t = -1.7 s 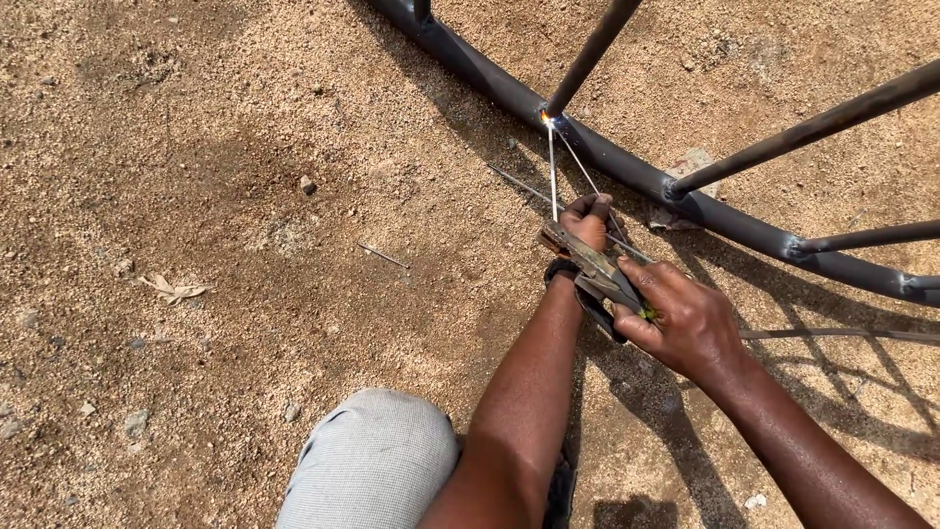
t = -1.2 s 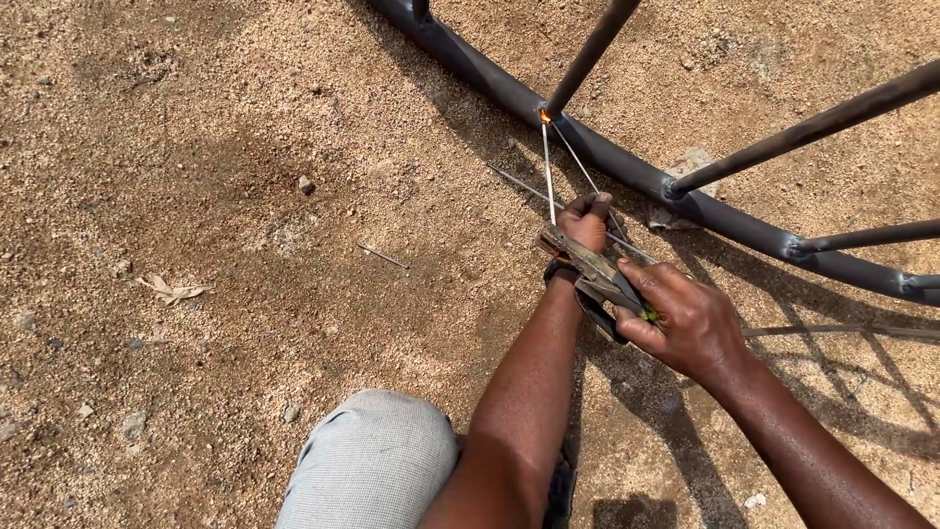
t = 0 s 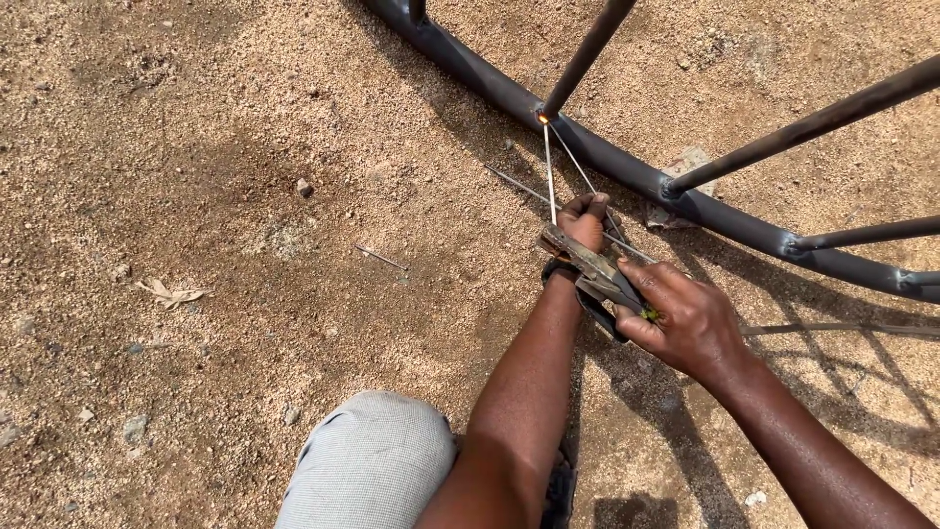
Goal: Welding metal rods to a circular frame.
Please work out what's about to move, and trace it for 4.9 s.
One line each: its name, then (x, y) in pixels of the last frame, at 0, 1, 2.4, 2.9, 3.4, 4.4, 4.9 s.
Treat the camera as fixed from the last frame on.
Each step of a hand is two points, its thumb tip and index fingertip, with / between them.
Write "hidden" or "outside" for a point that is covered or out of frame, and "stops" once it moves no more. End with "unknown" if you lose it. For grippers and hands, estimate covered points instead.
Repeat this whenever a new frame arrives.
welding electrode holder with yellow grip and electrode: (602, 281) (604, 280) (603, 275) (714, 247) (622, 250) (597, 281) (582, 272)
pair of thin welding rods: (576, 216) (576, 218) (589, 242) (589, 257) (606, 277) (351, 215) (415, 222)
left hand: (604, 195)/(606, 197) (601, 199)/(601, 202) (617, 234)/(611, 234) (615, 245)/(613, 243) (617, 306)/(605, 298) (374, 251)/(367, 262) (434, 259)/(427, 259)
right hand: (618, 314)/(624, 266) (617, 315)/(627, 263) (618, 311)/(632, 264) (720, 250)/(697, 234) (640, 283)/(653, 233) (593, 306)/(615, 277) (584, 294)/(606, 265)

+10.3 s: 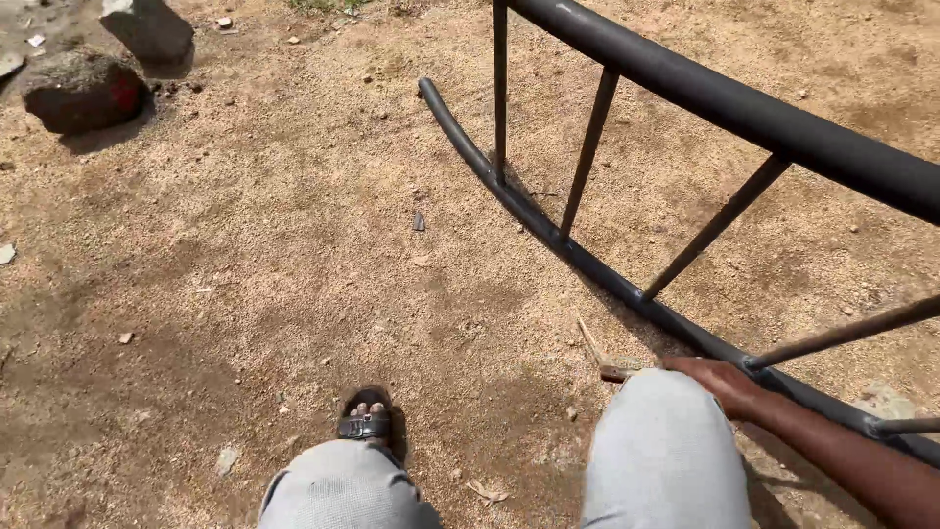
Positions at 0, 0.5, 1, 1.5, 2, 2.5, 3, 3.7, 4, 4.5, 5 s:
welding electrode holder with yellow grip and electrode: (629, 373) (690, 454) outside (541, 455) (383, 452) (571, 450) (596, 409) stops
pair of thin welding rods: hidden hidden (269, 399) (344, 327) (348, 273) (450, 363) (388, 349) (377, 364) (373, 364) (369, 355) (363, 340)
right hand: (675, 401)/(661, 364) (718, 487)/(708, 430) outside (522, 476)/(543, 470) (390, 465)/(408, 449) (574, 465)/(572, 457) (557, 396)/(584, 404) (560, 397)/(586, 402) (572, 401)/(587, 408) stops

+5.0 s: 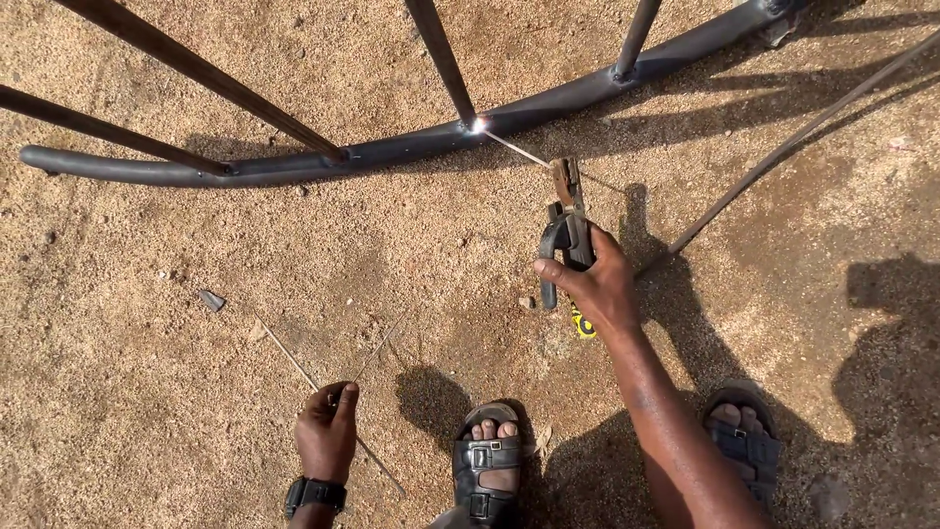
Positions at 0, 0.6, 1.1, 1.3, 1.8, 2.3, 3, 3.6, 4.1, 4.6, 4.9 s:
welding electrode holder with yellow grip and electrode: (573, 237) (526, 265) (509, 255) (508, 253) (506, 253) (510, 253) (512, 255) (514, 252) (514, 257) (521, 252) (522, 249)
pair of thin welding rods: (327, 403) (234, 382) (244, 330) (246, 332) (235, 335) (234, 340) stops
left hand: (350, 391)/(348, 388) (263, 380)/(262, 384) (263, 330)/(264, 338) (264, 329)/(264, 341) (257, 335)/(257, 343) (253, 335)/(256, 348) (256, 337)/(256, 356) stops
right hand: (540, 265)/(557, 240) (540, 290)/(537, 241) (523, 276)/(518, 233) (523, 275)/(518, 232) (519, 280)/(515, 233) (521, 279)/(517, 233) (525, 279)/(518, 237) (530, 275)/(522, 234) (527, 278)/(520, 238) (538, 275)/(532, 234) (538, 274)/(532, 231)

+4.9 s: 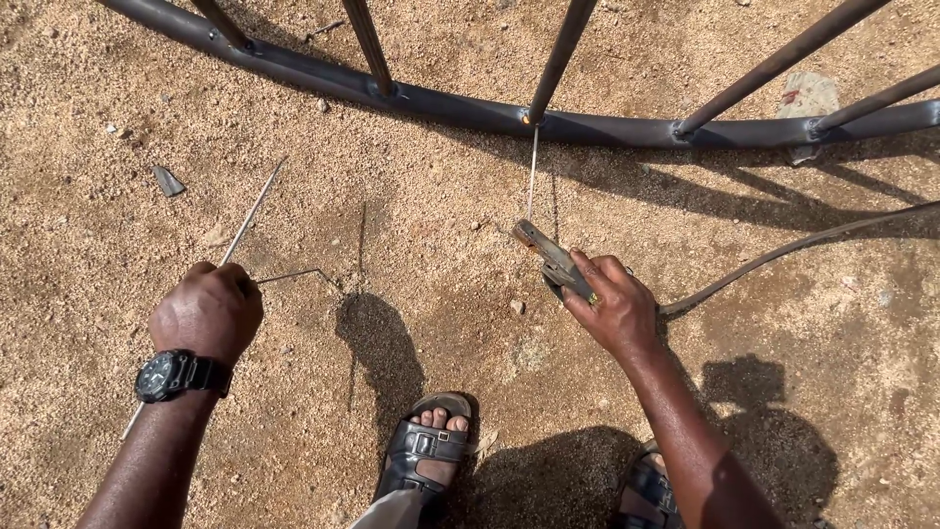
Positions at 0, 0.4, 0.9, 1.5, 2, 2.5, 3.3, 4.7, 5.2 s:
pair of thin welding rods: (216, 275) (214, 282) (212, 305) (328, 240) (416, 151) (435, 132) stops
left hand: (248, 281)/(241, 290) (248, 281)/(239, 296) (241, 319)/(230, 327) (357, 249)/(361, 241) (441, 167)/(440, 164) (458, 151)/(456, 146) (461, 148)/(455, 145) (456, 141)/(453, 134) (460, 140)/(454, 138)

